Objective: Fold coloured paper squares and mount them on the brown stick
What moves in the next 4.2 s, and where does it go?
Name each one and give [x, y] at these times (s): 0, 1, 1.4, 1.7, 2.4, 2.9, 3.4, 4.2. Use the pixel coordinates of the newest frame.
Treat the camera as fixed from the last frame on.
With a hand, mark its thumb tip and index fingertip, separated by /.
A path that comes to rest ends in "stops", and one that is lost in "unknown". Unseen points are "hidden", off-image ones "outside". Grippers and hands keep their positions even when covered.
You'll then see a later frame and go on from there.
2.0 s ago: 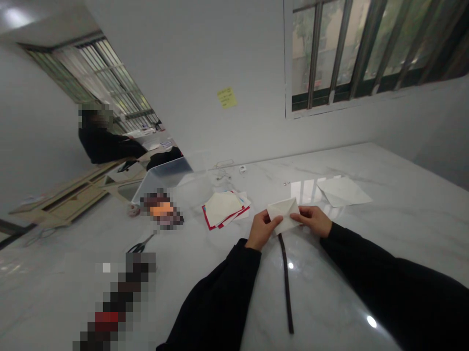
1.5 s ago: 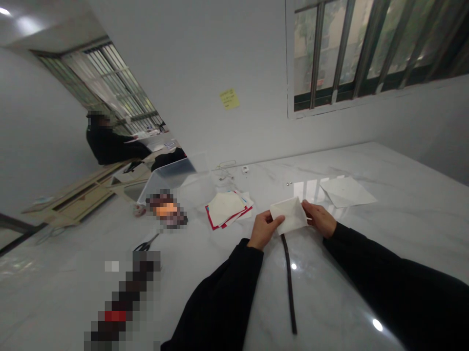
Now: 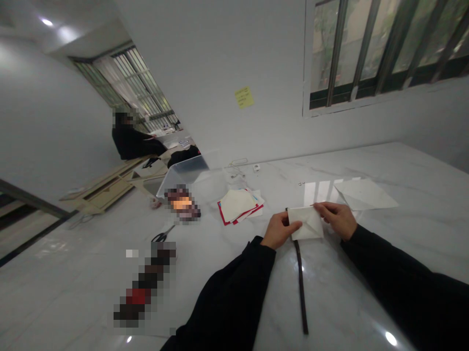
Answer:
cream folded paper square: [306, 222] [300, 218] [299, 216] [299, 215] [302, 216] [297, 213] stops
left hand: [304, 224]/[303, 217] [301, 220]/[299, 215] [300, 218]/[298, 212] [301, 218]/[299, 212] [302, 219]/[300, 217] [296, 214]/[295, 213] stops
right hand: [315, 204]/[312, 209] [307, 217]/[306, 222] [306, 215]/[305, 220] [305, 215]/[303, 219] [304, 216]/[302, 218] [310, 206]/[305, 204] [305, 183]/[306, 181] [316, 199]/[318, 200]

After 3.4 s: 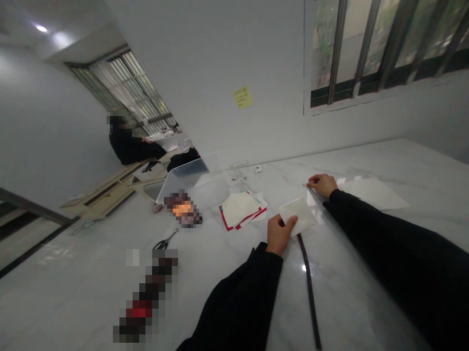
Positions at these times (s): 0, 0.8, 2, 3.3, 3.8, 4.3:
cream folded paper square: [298, 215] [300, 217] [300, 219] [304, 219] [304, 221] [307, 221]
left hand: [297, 217]/[295, 216] [298, 219]/[297, 216] [301, 221]/[300, 218] [306, 222]/[306, 218] stops
right hand: [308, 184]/[309, 182] [321, 200]/[323, 202] [315, 218]/[316, 218] [309, 223]/[308, 223] [309, 223]/[309, 224] [310, 223]/[313, 202]

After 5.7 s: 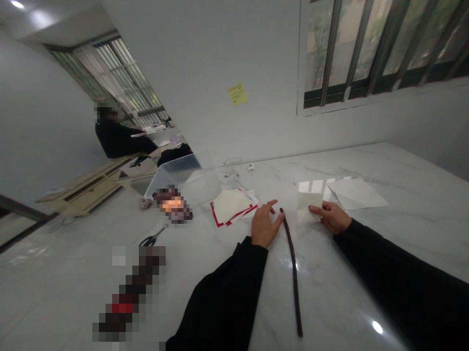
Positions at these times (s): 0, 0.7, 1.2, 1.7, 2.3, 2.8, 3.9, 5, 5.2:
cream folded paper square: [309, 206] [302, 219] [301, 219] [299, 222] [301, 220] [302, 223] [302, 221] stops
long brown stick: [295, 269] [263, 254] [266, 257] [266, 259] [262, 264] [262, 265] stops
left hand: [283, 215]/[278, 203] [282, 214]/[285, 208] [289, 224]/[293, 217] [292, 228]/[295, 220] [290, 229]/[295, 221] [290, 229]/[296, 221] [290, 233]/[293, 226] stops
right hand: [309, 207]/[307, 205] [305, 219]/[302, 216] [305, 218]/[304, 216] [305, 219]/[302, 218] [305, 220]/[303, 218] [306, 220]/[304, 218] [305, 223]/[305, 221] [305, 224]/[305, 222] [304, 224]/[302, 219]

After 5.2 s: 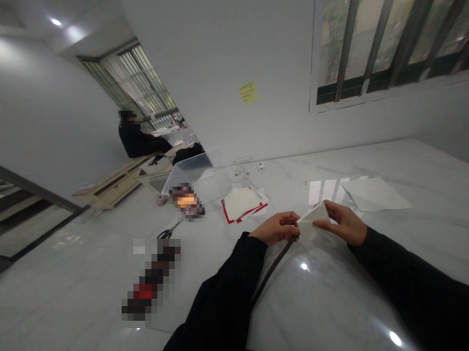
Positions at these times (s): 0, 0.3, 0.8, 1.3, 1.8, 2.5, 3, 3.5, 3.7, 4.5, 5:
cream folded paper square: [313, 217] [313, 223] [323, 208] [313, 197] [306, 189] [309, 190] [308, 191] [313, 194] [307, 192] stops
long brown stick: [275, 264] [275, 265] [278, 255] [279, 250] [279, 245] stops
small metal pin: hidden [314, 224] [323, 208] [314, 196] [306, 188] [310, 191] [308, 191] [313, 195] [307, 191] stops
left hand: [301, 233]/[302, 226] [302, 234]/[303, 227] [303, 227]/[307, 219] [297, 217]/[298, 211] [293, 211]/[292, 206] stops
right hand: [316, 223]/[313, 218] [316, 225]/[309, 223] [323, 207]/[318, 206] [323, 206]/[324, 194] [320, 213]/[319, 213] [319, 227]/[314, 232] [314, 231]/[305, 221] [327, 206]/[328, 193] [319, 237]/[310, 233] [317, 222]/[312, 209] [327, 198]/[333, 191]

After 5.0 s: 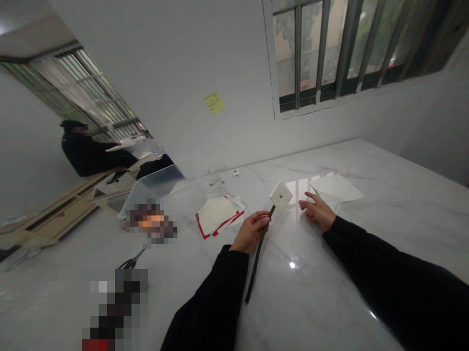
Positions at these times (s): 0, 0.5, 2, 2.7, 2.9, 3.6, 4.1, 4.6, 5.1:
cream folded paper square: [281, 196] [283, 199] [281, 197] [272, 195] [276, 201] [272, 215] [279, 220] [280, 221] [285, 214]
long brown stick: [257, 256] [254, 262] [255, 259] [290, 269] [289, 280] [289, 288] [289, 289] [287, 289] [284, 288]
small metal pin: [282, 196] [282, 199] [281, 196] [273, 195] [276, 201] [272, 215] [277, 219] [279, 220] [286, 211]
left hand: [271, 219]/[270, 215] [272, 221]/[271, 217] [271, 219]/[270, 215] [278, 225]/[278, 216] [273, 221]/[273, 212] [273, 222]/[272, 212] [277, 222]/[278, 214] [279, 223]/[280, 214] [268, 216]/[265, 212]
right hand: [298, 201]/[304, 192] [293, 232]/[301, 244] [320, 264]/[309, 276] [281, 238]/[278, 245] [280, 249]/[278, 256] [284, 266]/[282, 270] [283, 222]/[281, 223] [281, 223]/[279, 222] [287, 216]/[286, 215]

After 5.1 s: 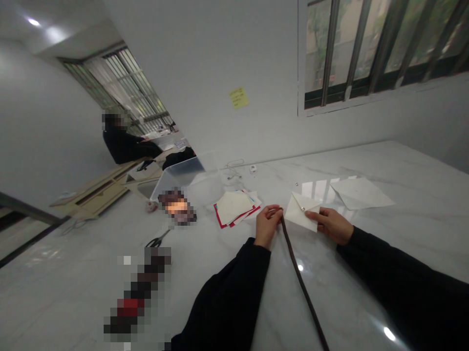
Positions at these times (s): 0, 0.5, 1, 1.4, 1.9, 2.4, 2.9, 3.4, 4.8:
cream folded paper square: [302, 212] [302, 214] [298, 218] [295, 218] [300, 222] [284, 211] [276, 203] [277, 200] [290, 207]
small metal pin: [303, 209] [302, 212] [298, 218] [295, 217] hidden hidden hidden hidden hidden
left hand: [285, 211]/[281, 207] [293, 213]/[291, 208] [296, 218]/[295, 211] [296, 218]/[294, 211] [297, 216]/[298, 213] [276, 204]/[279, 210] [273, 205]/[273, 203] [274, 209]/[271, 202] [283, 212]/[279, 200]
right hand: [304, 214]/[303, 212] [303, 215]/[301, 216] [301, 221]/[298, 219] [305, 217]/[306, 204] [301, 221]/[300, 217] [309, 211]/[309, 213] [307, 210]/[303, 205] [299, 205]/[298, 196] [298, 210]/[307, 188]

